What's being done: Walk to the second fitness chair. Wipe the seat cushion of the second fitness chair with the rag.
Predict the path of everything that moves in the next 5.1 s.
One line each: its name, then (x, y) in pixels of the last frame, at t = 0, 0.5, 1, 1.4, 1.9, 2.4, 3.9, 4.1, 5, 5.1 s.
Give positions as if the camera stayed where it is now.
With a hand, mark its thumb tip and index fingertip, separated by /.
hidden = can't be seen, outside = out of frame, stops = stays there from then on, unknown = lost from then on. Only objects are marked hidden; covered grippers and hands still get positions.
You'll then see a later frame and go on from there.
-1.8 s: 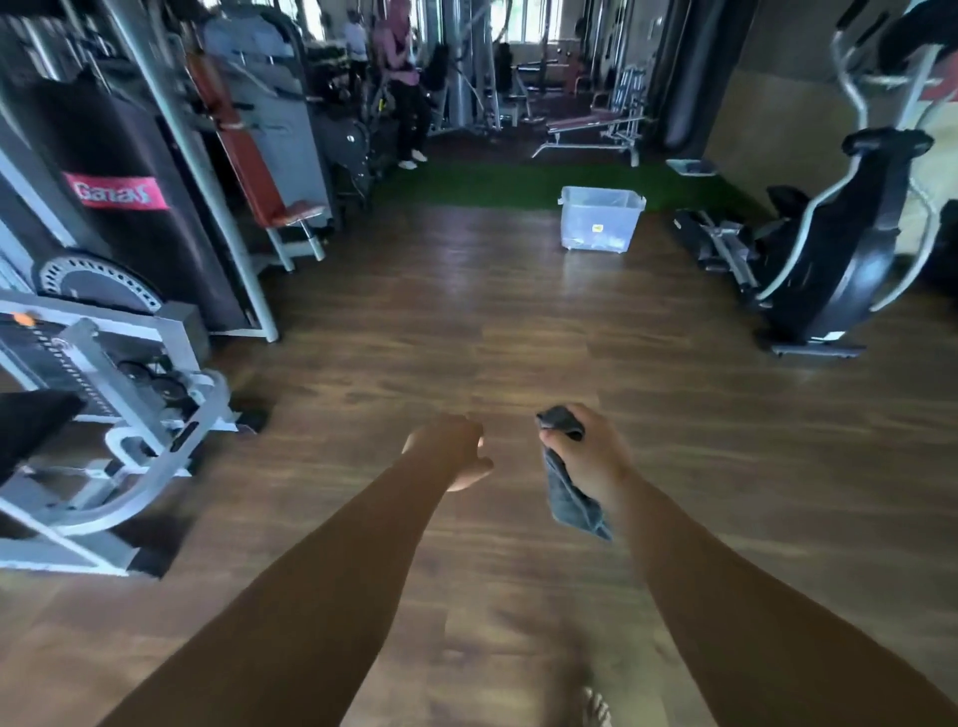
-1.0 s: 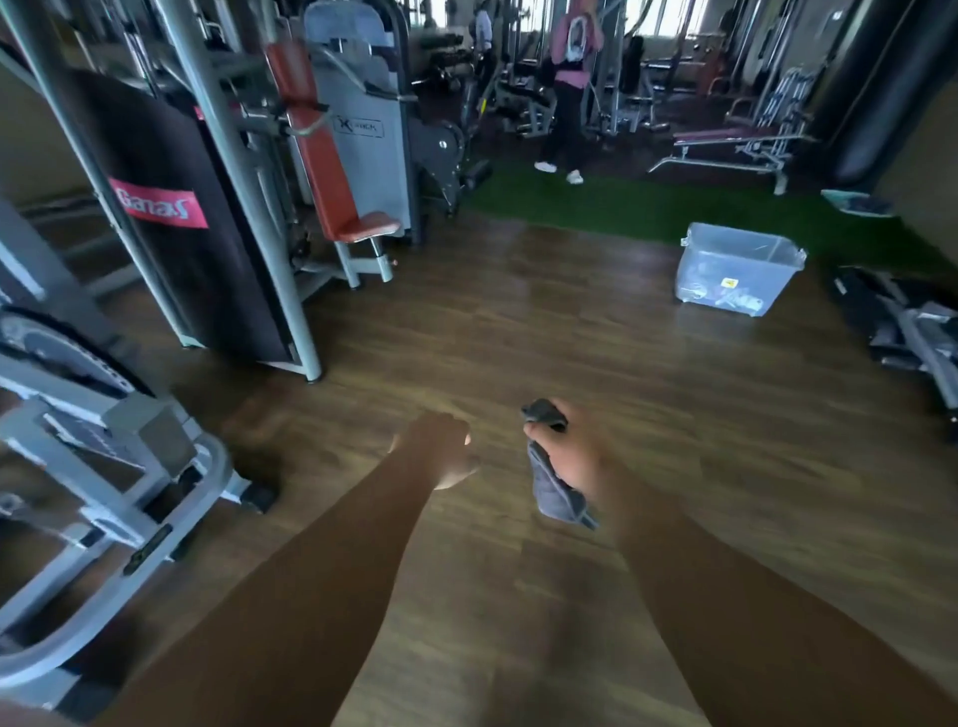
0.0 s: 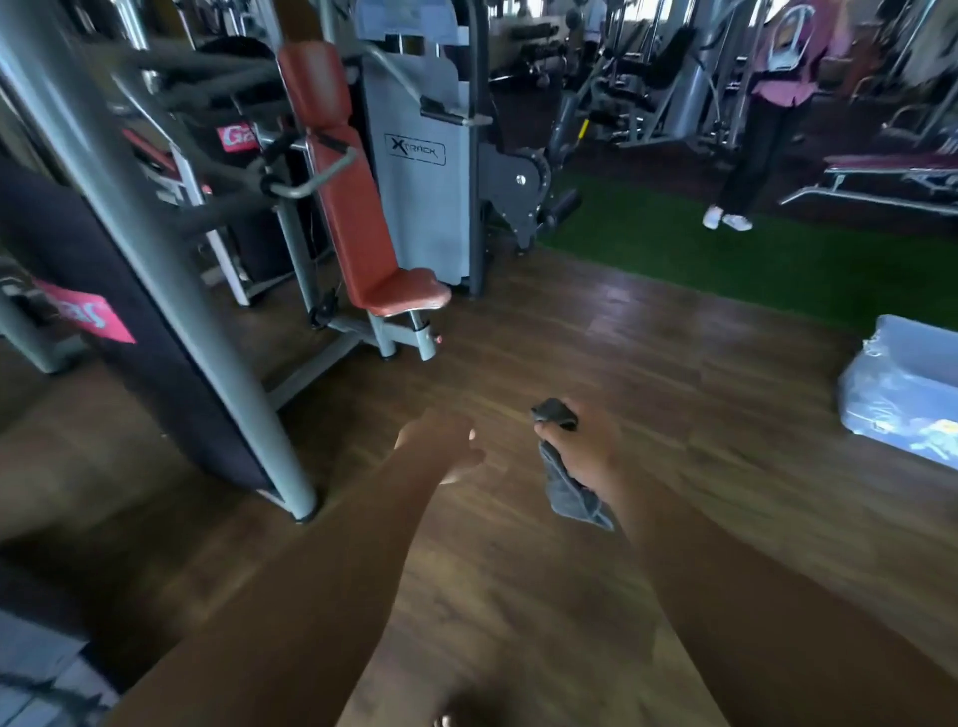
dark grey rag: (563, 472) (541, 301) (493, 241) (463, 226) (445, 239) (424, 279) (423, 280) (407, 281) stops
left hand: (485, 451)/(475, 435) (488, 297)/(481, 299) (452, 246)/(445, 252) (424, 235)/(419, 238) (421, 252)/(418, 260) (420, 290)/(396, 293) stops
right hand: (536, 419)/(538, 415) (525, 277)/(526, 276) (477, 228)/(476, 225) (445, 214)/(445, 215) (427, 237)/(425, 239) (424, 284)/(415, 288) (425, 287)/(414, 287) (405, 289)/(395, 286) stops

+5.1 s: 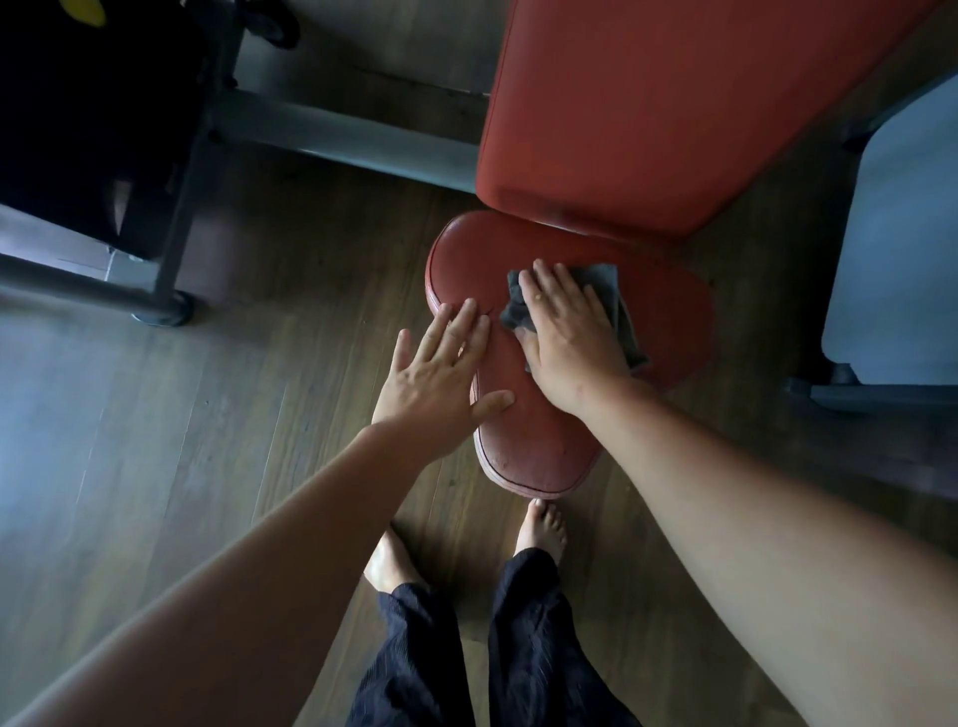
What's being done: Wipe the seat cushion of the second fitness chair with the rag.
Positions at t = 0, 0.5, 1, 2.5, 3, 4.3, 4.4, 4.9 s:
dark grey rag: (573, 307) (556, 278) (534, 243) (553, 301) (623, 325) (630, 349) (650, 323) (614, 369)
left hand: (513, 387)/(479, 306) (504, 384)/(426, 289) (505, 381)/(429, 286) (508, 383)/(429, 287) (569, 383)/(540, 287) (568, 380)/(537, 289) (568, 379)/(537, 288) (546, 374)/(518, 286)
right hand: (522, 328)/(528, 273) (495, 301)/(497, 250) (476, 259)/(477, 210) (498, 329)/(503, 275) (567, 343)/(583, 290) (579, 370)/(585, 318) (598, 336)/(608, 286) (570, 390)/(582, 340)

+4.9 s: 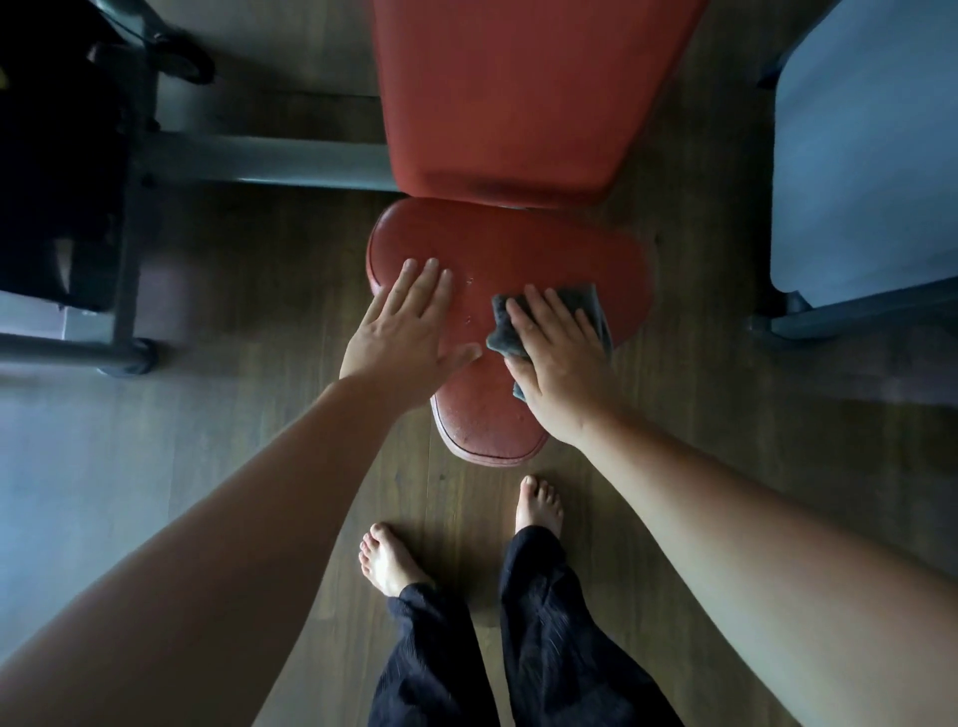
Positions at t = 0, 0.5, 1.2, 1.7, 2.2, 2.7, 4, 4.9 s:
dark grey rag: (549, 327) (547, 328) (500, 381) (488, 370) (491, 336) (495, 337) (586, 405) (545, 426)
left hand: (482, 342)/(443, 264) (461, 443)/(414, 353) (466, 444)/(421, 361) (456, 432)/(421, 352) (459, 435)/(417, 350) (459, 434)/(416, 351) (542, 402)/(551, 338) (552, 397)/(558, 334)
right hand: (511, 354)/(516, 305) (508, 353)/(513, 306) (457, 417)/(454, 361) (443, 401)/(438, 349) (447, 353)/(448, 304) (444, 346)/(453, 297) (599, 402)/(611, 370) (571, 433)/(592, 383)

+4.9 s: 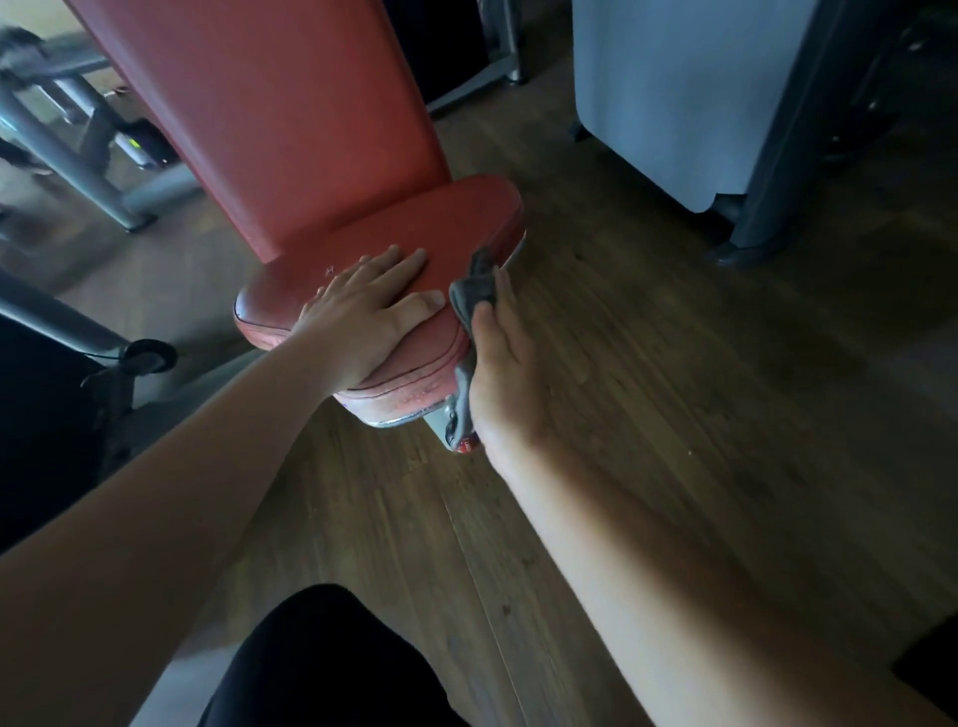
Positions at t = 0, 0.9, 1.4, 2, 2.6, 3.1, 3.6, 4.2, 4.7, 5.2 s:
dark grey rag: (467, 333) (460, 369) (464, 341) (484, 340) (379, 271) (233, 388) (334, 429) (290, 368) (286, 372) (303, 391)
left hand: (448, 290)/(428, 244) (440, 287)/(425, 242) (439, 286)/(426, 244) (446, 290)/(422, 252) (340, 201)/(330, 154) (157, 353)/(184, 333) (298, 421)/(298, 390) (281, 378)/(268, 346) (280, 386)/(273, 357) (301, 406)/(277, 375)
right hand: (477, 293)/(490, 261) (465, 341)/(477, 295) (469, 296)/(481, 262) (467, 280)/(464, 270) (356, 195)/(306, 195) (322, 299)/(315, 283) (343, 337)/(328, 313) (336, 344)/(312, 322) stops

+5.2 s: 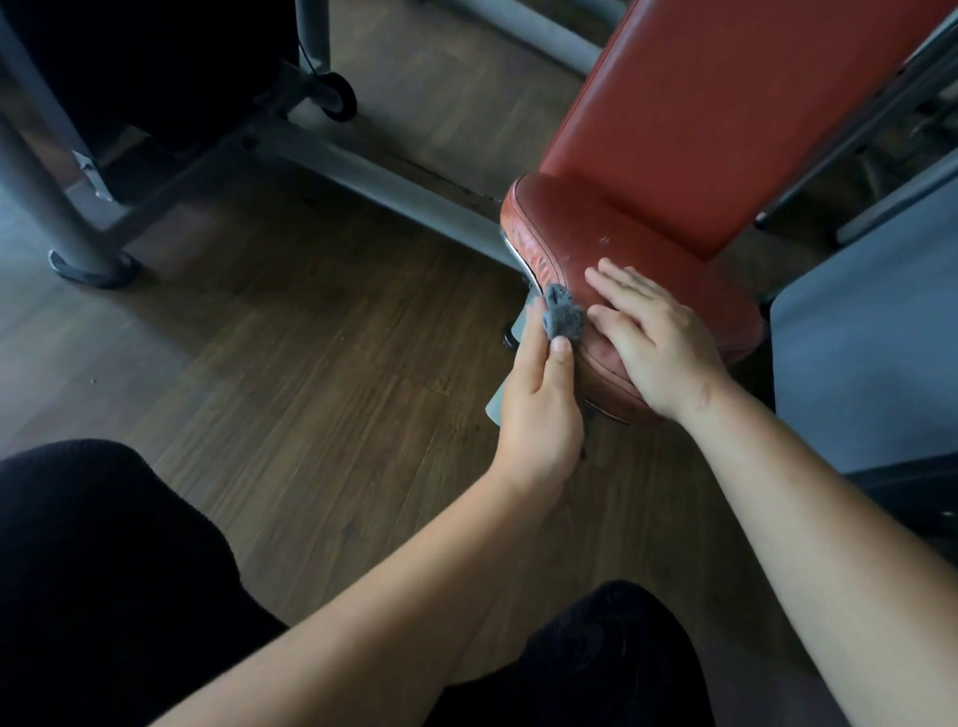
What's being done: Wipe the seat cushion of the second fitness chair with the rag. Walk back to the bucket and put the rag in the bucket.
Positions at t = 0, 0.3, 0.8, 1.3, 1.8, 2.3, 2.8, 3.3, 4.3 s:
dark grey rag: (561, 318) (562, 317) (555, 287) (542, 252) (553, 282) (556, 317) (555, 241) hidden hidden
left hand: (558, 329)/(549, 285) (559, 336)/(555, 290) (551, 298)/(550, 259) (546, 256)/(531, 231) (550, 294)/(561, 265) (561, 320)/(573, 295) (563, 167)/(568, 168) unknown
right hand: (597, 309)/(589, 272) (596, 309)/(590, 272) (597, 308)/(587, 270) (597, 308)/(590, 272) (595, 307)/(589, 271) (595, 308)/(587, 271) (624, 193)/(612, 186) unknown

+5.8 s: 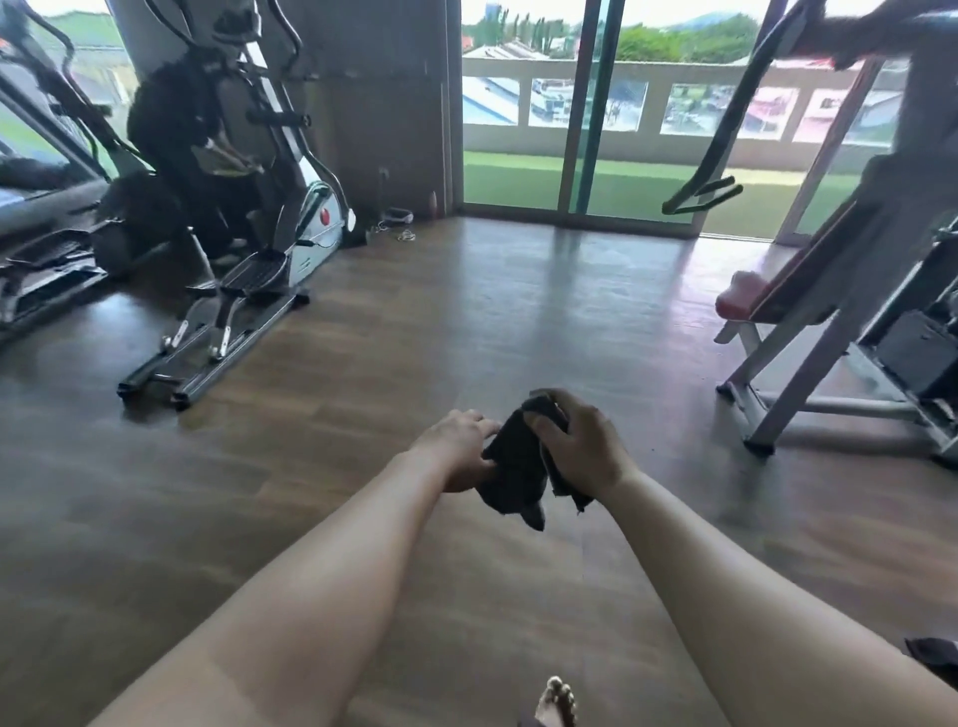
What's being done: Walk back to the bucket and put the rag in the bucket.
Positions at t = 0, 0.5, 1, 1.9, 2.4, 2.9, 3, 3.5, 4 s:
dark grey rag: (528, 459) (501, 293) (511, 225) (573, 159) (629, 144) (687, 136) (703, 136) (793, 138) (873, 148)
left hand: (498, 463)/(500, 432) (494, 279)/(496, 285) (507, 207)/(511, 215) (553, 160)/(553, 159) (612, 144)/(613, 144) (675, 135)/(678, 136) (692, 136)/(696, 136) (784, 138)/(789, 139) (873, 145)/(881, 148)
right hand: (531, 420)/(531, 400) (503, 270)/(498, 260) (508, 215)/(514, 208) (570, 148)/(574, 149) (627, 135)/(632, 135) (689, 128)/(693, 129) (706, 128)/(710, 129) (799, 130)/(805, 131) (883, 141)/(892, 142)

